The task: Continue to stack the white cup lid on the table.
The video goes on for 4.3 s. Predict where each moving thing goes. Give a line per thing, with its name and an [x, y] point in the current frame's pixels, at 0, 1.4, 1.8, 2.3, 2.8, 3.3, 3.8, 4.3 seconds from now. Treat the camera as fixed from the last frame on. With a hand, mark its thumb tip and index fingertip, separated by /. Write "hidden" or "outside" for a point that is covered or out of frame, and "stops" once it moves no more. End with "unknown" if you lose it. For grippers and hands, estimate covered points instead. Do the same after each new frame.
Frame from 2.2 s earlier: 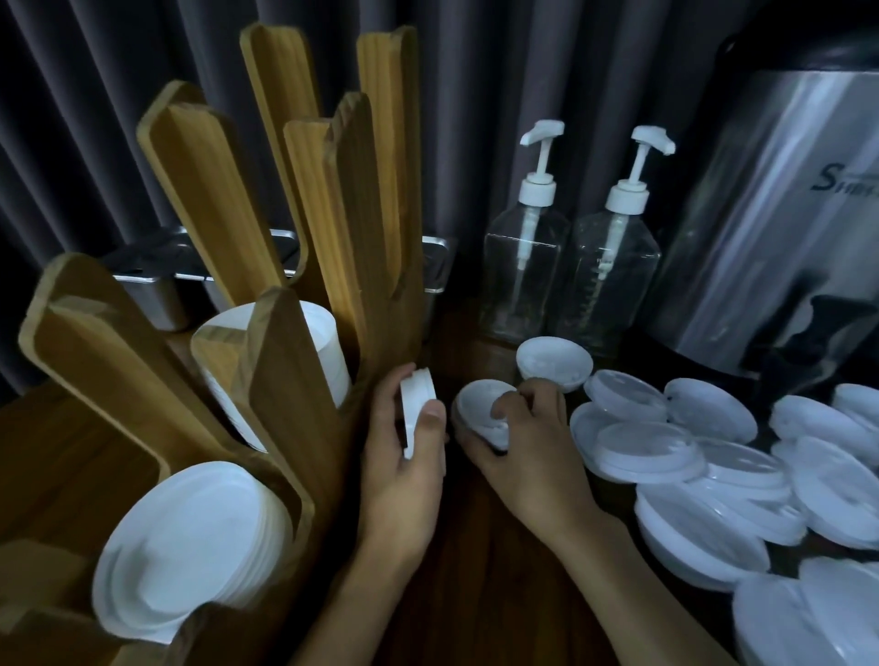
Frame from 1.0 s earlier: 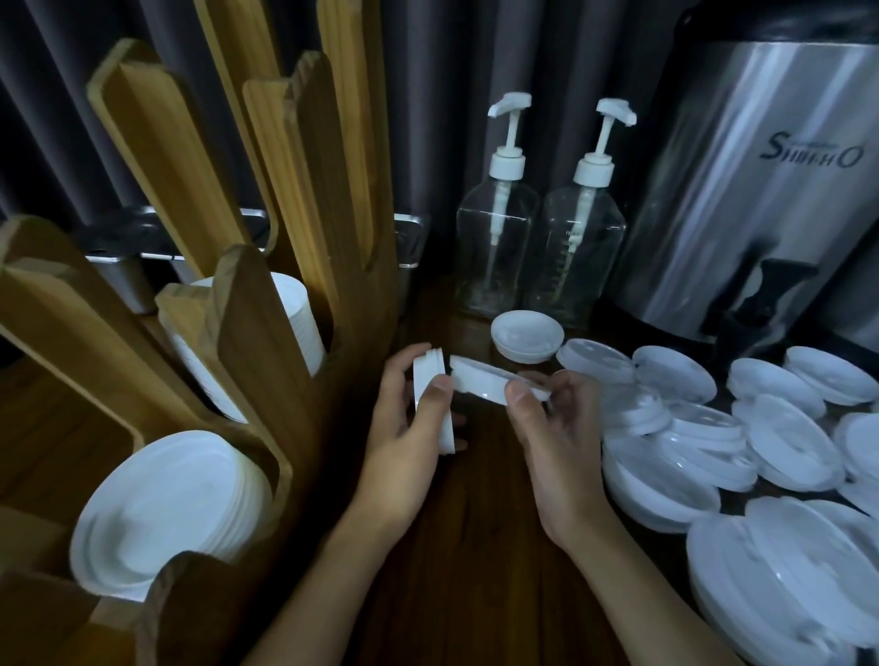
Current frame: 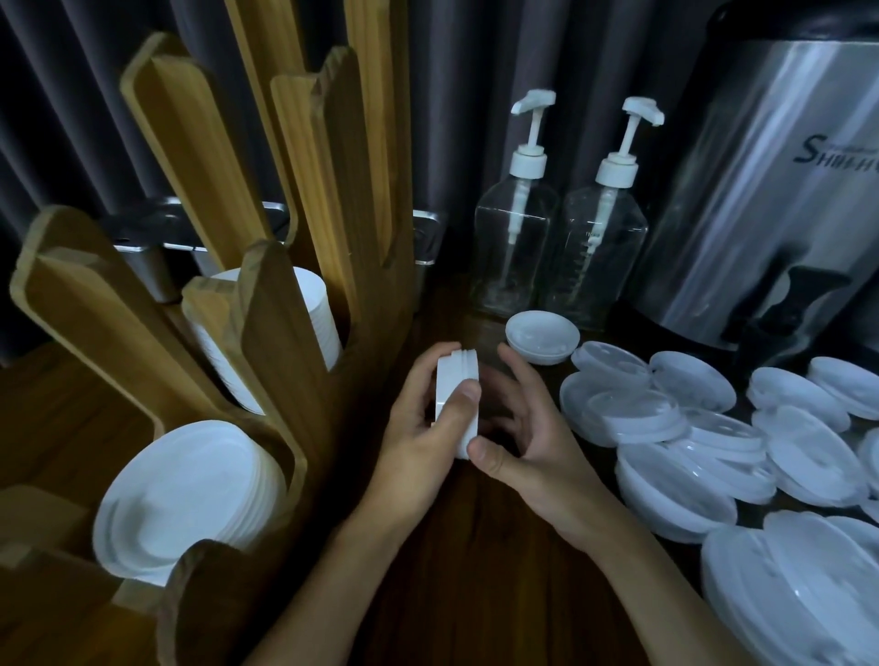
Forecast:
stack of white cup lids: [455, 401] [497, 423] [499, 427] [487, 415] [502, 424] [526, 450] [573, 484] [630, 535]
white cup lid: [636, 413] [632, 393] [606, 405] [541, 411] [533, 429] [551, 456] [604, 495] hidden
left hand: [475, 383]/[466, 340] [526, 412]/[509, 358] [528, 399]/[515, 357] [505, 393]/[497, 348] [528, 412]/[520, 354] [561, 437]/[554, 371] [619, 485]/[605, 406] [692, 561]/[665, 457]
right hand: [458, 443]/[494, 346] [594, 433]/[627, 329] [579, 430]/[644, 358] [533, 459]/[551, 384] [527, 460]/[556, 350] [548, 486]/[566, 373] [581, 562]/[606, 401] [731, 580]/[760, 446]

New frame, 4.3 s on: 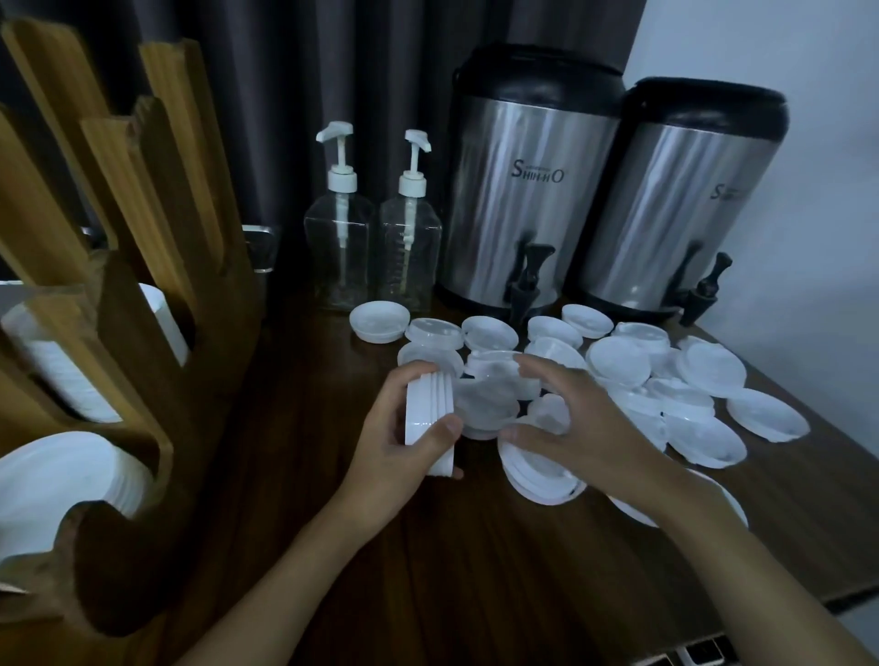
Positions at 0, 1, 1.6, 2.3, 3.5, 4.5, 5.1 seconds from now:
stack of white cup lids: [430, 422] [410, 411] [374, 389] [396, 402] [423, 423] [398, 401] [397, 400]
white cup lid: [544, 453] [503, 372] [422, 383] [424, 400] hidden hidden hidden
white cup lid: hidden [537, 461] hidden hidden [534, 448] [465, 375] [430, 395]
left hand: [462, 422]/[446, 369] [430, 394]/[420, 357] [389, 369]/[381, 334] [416, 388]/[408, 344] [456, 424]/[438, 370] [413, 381]/[408, 348] [417, 387]/[407, 344]
right hand: [494, 434]/[504, 354] [481, 388]/[505, 329] [424, 421]/[432, 363] [418, 450]/[421, 346] [510, 473]/[512, 392] [459, 407]/[484, 374] [422, 424]/[435, 346]

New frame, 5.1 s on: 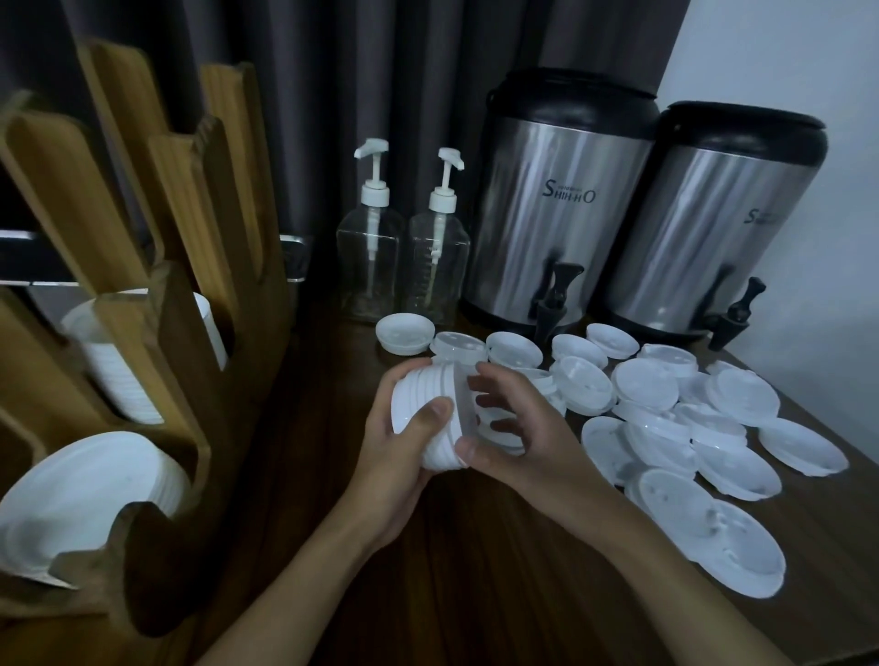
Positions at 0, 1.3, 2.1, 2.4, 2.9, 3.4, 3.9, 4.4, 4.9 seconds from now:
stack of white cup lids: [429, 415] [453, 437] [452, 435] [449, 434] [451, 431] [432, 420] [431, 418] [423, 412] [425, 411]
white cup lid: hidden [563, 483] [546, 450] [499, 431] [485, 434] hidden hidden hidden hidden
white cup lid: [510, 423] [510, 423] [510, 423] [510, 423] [510, 423] [510, 423] [499, 420] [480, 390] [460, 405]
left hand: [450, 403]/[439, 359] [490, 441]/[466, 384] [488, 441]/[460, 380] [483, 435]/[461, 380] [485, 438]/[464, 381] [473, 429]/[439, 370] [474, 428]/[435, 368] [463, 412]/[427, 366] [459, 414]/[432, 364]
right hand: [454, 441]/[469, 363] [534, 511]/[541, 406] [530, 486]/[542, 389] [495, 469]/[514, 376] [467, 479]/[486, 368] [469, 465]/[483, 402] [496, 443]/[496, 439] [488, 411]/[489, 412] [457, 442]/[462, 400]

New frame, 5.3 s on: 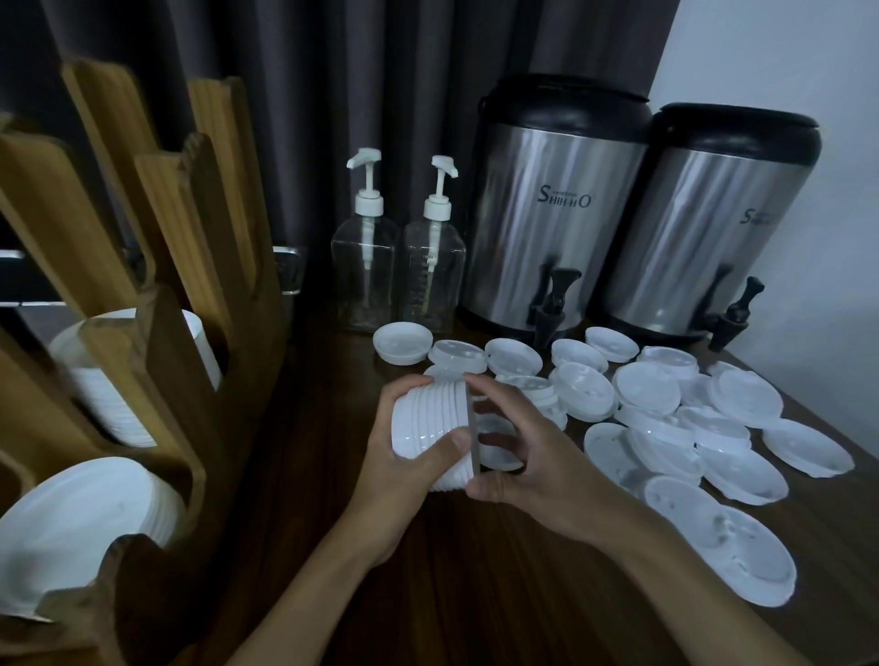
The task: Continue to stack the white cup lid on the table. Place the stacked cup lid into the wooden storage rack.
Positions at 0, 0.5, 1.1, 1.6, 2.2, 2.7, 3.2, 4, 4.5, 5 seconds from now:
stack of white cup lids: [433, 433] [433, 432] [432, 435] [433, 436] [428, 432] [417, 426] [428, 432] [414, 374] [224, 230] [31, 182]
white cup lid: [500, 444] [500, 444] [500, 444] [500, 444] [499, 465] [506, 459] [469, 434] hidden hidden hidden
left hand: [471, 440]/[440, 382] [467, 440]/[438, 381] [470, 446]/[439, 384] [477, 453]/[439, 376] [466, 448]/[428, 385] [463, 440]/[416, 372] [469, 441]/[430, 380] [474, 398]/[402, 318] [196, 187]/[227, 188] outside/[9, 155]
right hand: [455, 481]/[461, 372] [458, 492]/[452, 381] [455, 489]/[443, 385] [455, 488]/[456, 384] [486, 491]/[502, 483] [487, 486]/[493, 424] [464, 454]/[477, 402] [458, 430]/[461, 327] [268, 375]/[257, 210] [131, 268]/[107, 167]

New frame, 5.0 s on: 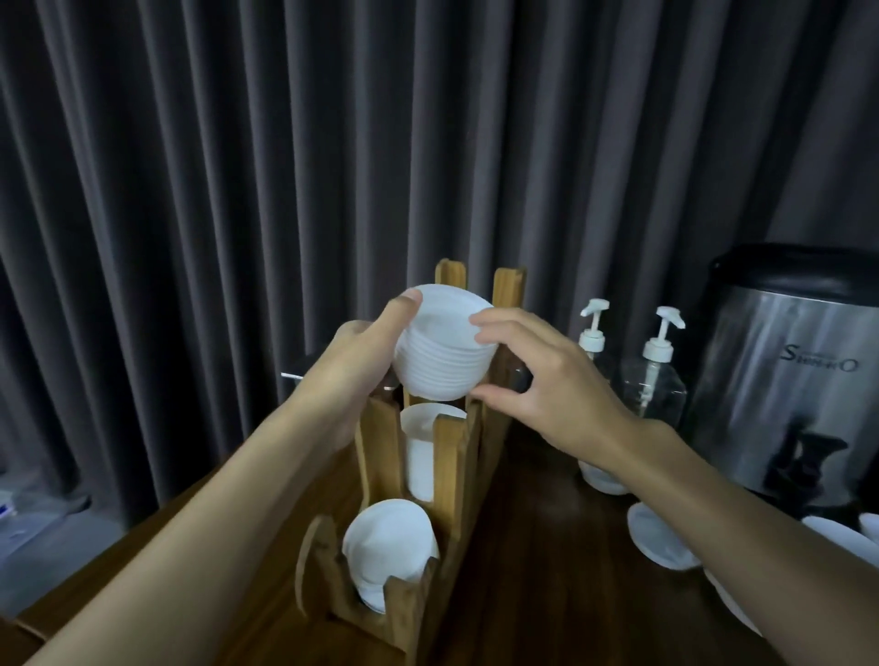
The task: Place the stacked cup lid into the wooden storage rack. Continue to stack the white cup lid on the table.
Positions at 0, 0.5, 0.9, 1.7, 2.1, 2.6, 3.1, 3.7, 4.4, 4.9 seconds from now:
stack of white cup lids: [445, 343] [436, 378] [434, 398] [439, 404] [436, 397] [433, 405] [441, 390] [436, 401] stops
left hand: [414, 289]/[433, 327] [419, 348]/[418, 334] [422, 374]/[416, 353] [412, 444]/[408, 385] [404, 452]/[404, 406] [403, 461]/[415, 411] [414, 441]/[416, 403] [438, 483]/[431, 408] [634, 453]/[619, 413] [624, 497]/[598, 457]
right hand: [472, 390]/[477, 338] [470, 410]/[455, 373] [471, 436]/[449, 391] [473, 460]/[463, 390] [471, 459]/[466, 384] [466, 466]/[458, 398] [473, 460]/[461, 392] [470, 467]/[463, 393] [622, 488]/[619, 438] [665, 511]/[671, 475]

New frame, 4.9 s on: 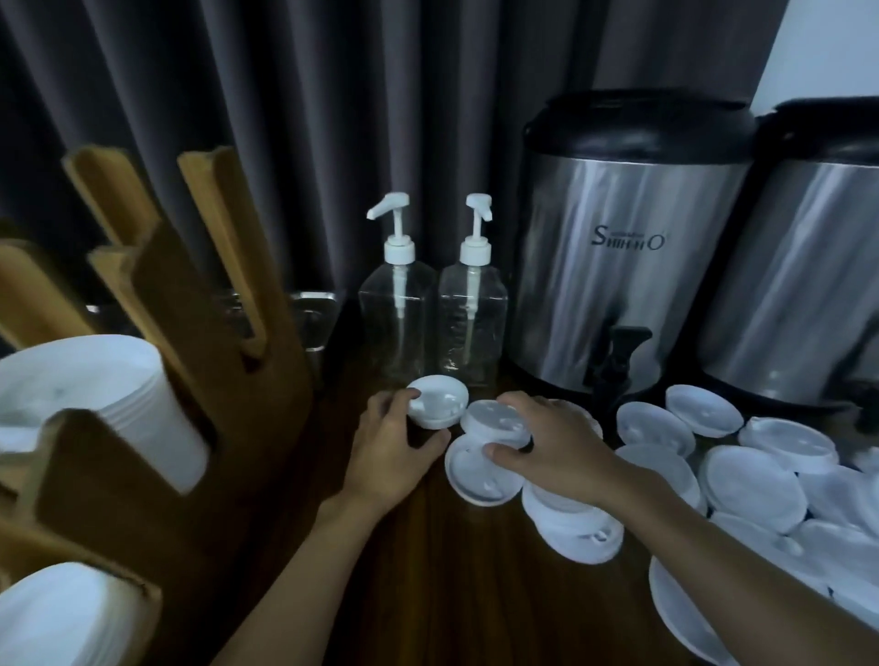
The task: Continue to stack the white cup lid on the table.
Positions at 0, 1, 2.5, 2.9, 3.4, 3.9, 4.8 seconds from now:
white cup lid: [437, 401] [415, 447] [416, 479] [425, 477] [425, 496] [422, 505] [390, 504]
white cup lid: [496, 423] [485, 416] [436, 477] [441, 483] [444, 506] [432, 510] [400, 507]
left hand: [445, 434]/[419, 392] [433, 486]/[397, 466] [450, 497]/[414, 427] [436, 483]/[422, 423] [432, 476]/[437, 442] [419, 474]/[444, 464] [432, 515]/[423, 457]
right hand: [483, 445]/[494, 396] [460, 436]/[501, 371] [454, 478]/[435, 470] [445, 510]/[442, 448] [435, 562]/[457, 434] [422, 568]/[435, 452] [400, 579]/[410, 464]

